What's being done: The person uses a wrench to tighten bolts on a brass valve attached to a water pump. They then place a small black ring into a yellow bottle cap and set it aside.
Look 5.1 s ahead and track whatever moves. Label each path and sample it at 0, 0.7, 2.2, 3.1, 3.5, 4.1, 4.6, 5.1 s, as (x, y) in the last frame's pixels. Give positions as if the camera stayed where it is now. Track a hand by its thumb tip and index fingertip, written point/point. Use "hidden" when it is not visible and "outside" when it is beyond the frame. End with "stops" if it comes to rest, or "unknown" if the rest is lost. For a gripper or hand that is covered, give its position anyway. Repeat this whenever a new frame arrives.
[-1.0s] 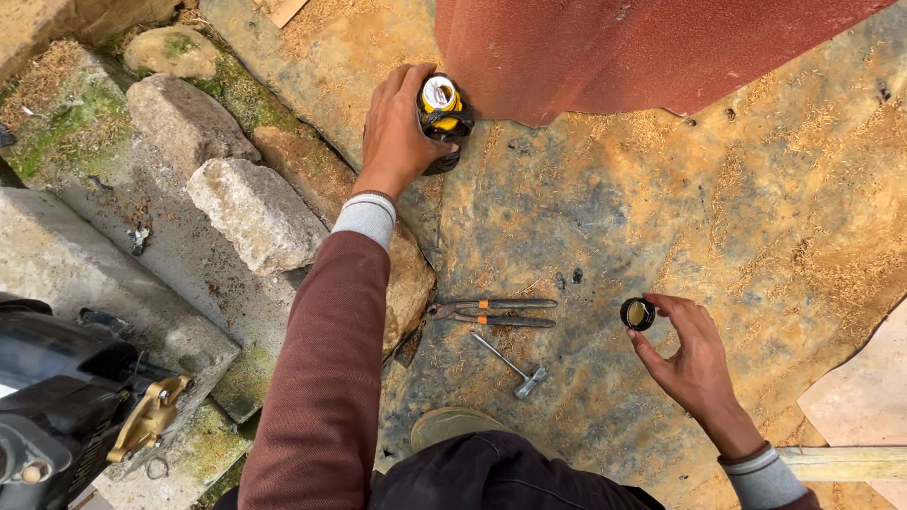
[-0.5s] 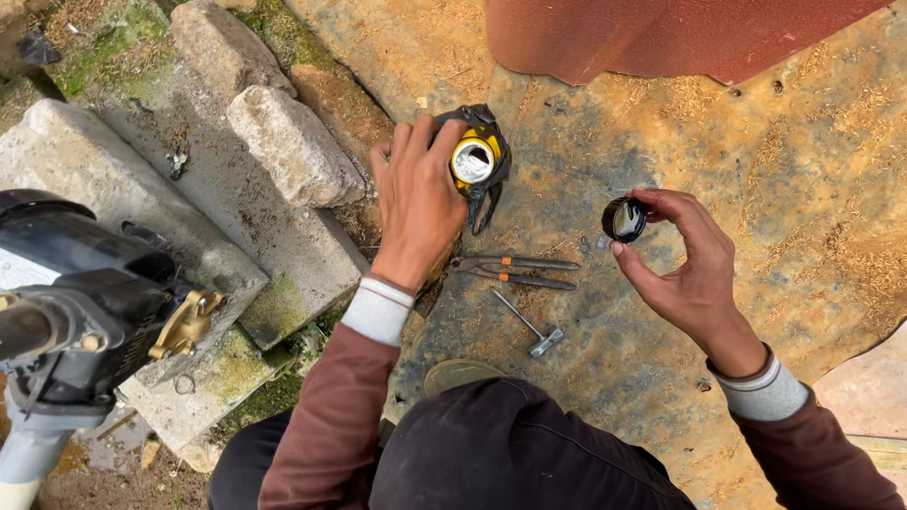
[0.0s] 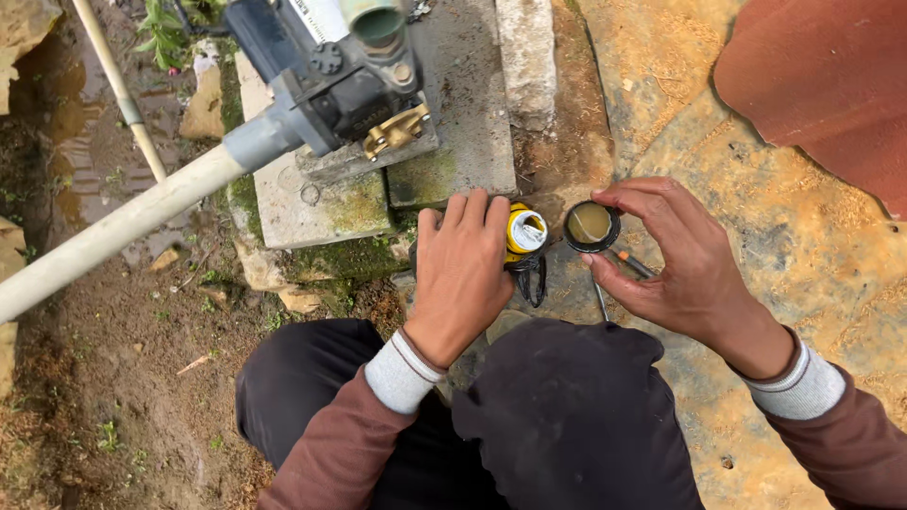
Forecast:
yellow bottle wrapped in black plastic: (513, 235) (471, 283) (460, 282) (460, 281) (462, 278) (458, 280) stops
black bottle cap: (591, 227) (503, 256) (487, 270) (483, 272) stops
left hand: (490, 269)/(500, 224) (470, 304)/(465, 265) (469, 297)/(465, 263) (472, 296)/(467, 260) (473, 295)/(467, 256) (472, 290)/(467, 257) stops
right hand: (591, 254)/(603, 195) (525, 274)/(490, 236) (516, 287)/(479, 270) (515, 292)/(467, 276) (510, 289)/(464, 278) (509, 286)/(470, 267) (510, 280)/(471, 264) (513, 290)/(463, 264)

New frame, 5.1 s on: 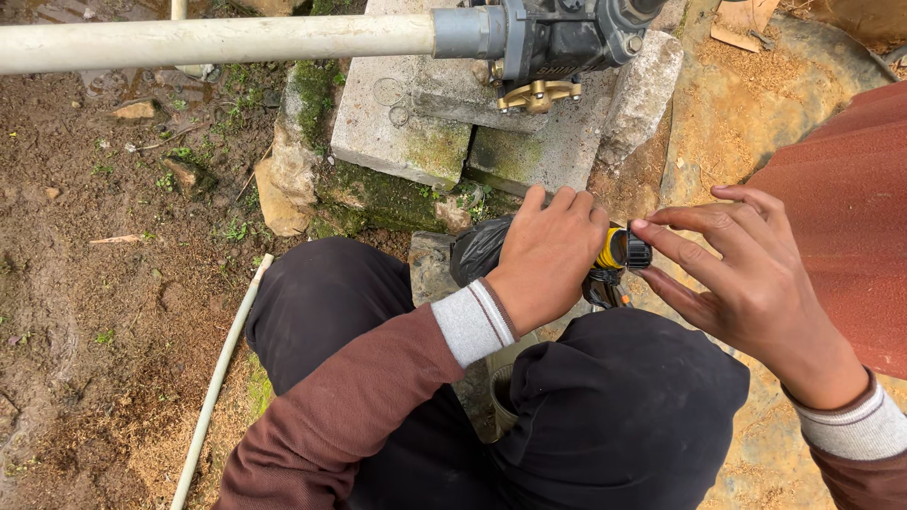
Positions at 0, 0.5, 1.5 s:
yellow bottle wrapped in black plastic: (553, 249) (565, 243) (586, 243)
left hand: (567, 262)/(589, 226) (569, 254)/(592, 213) (574, 253)/(615, 207)

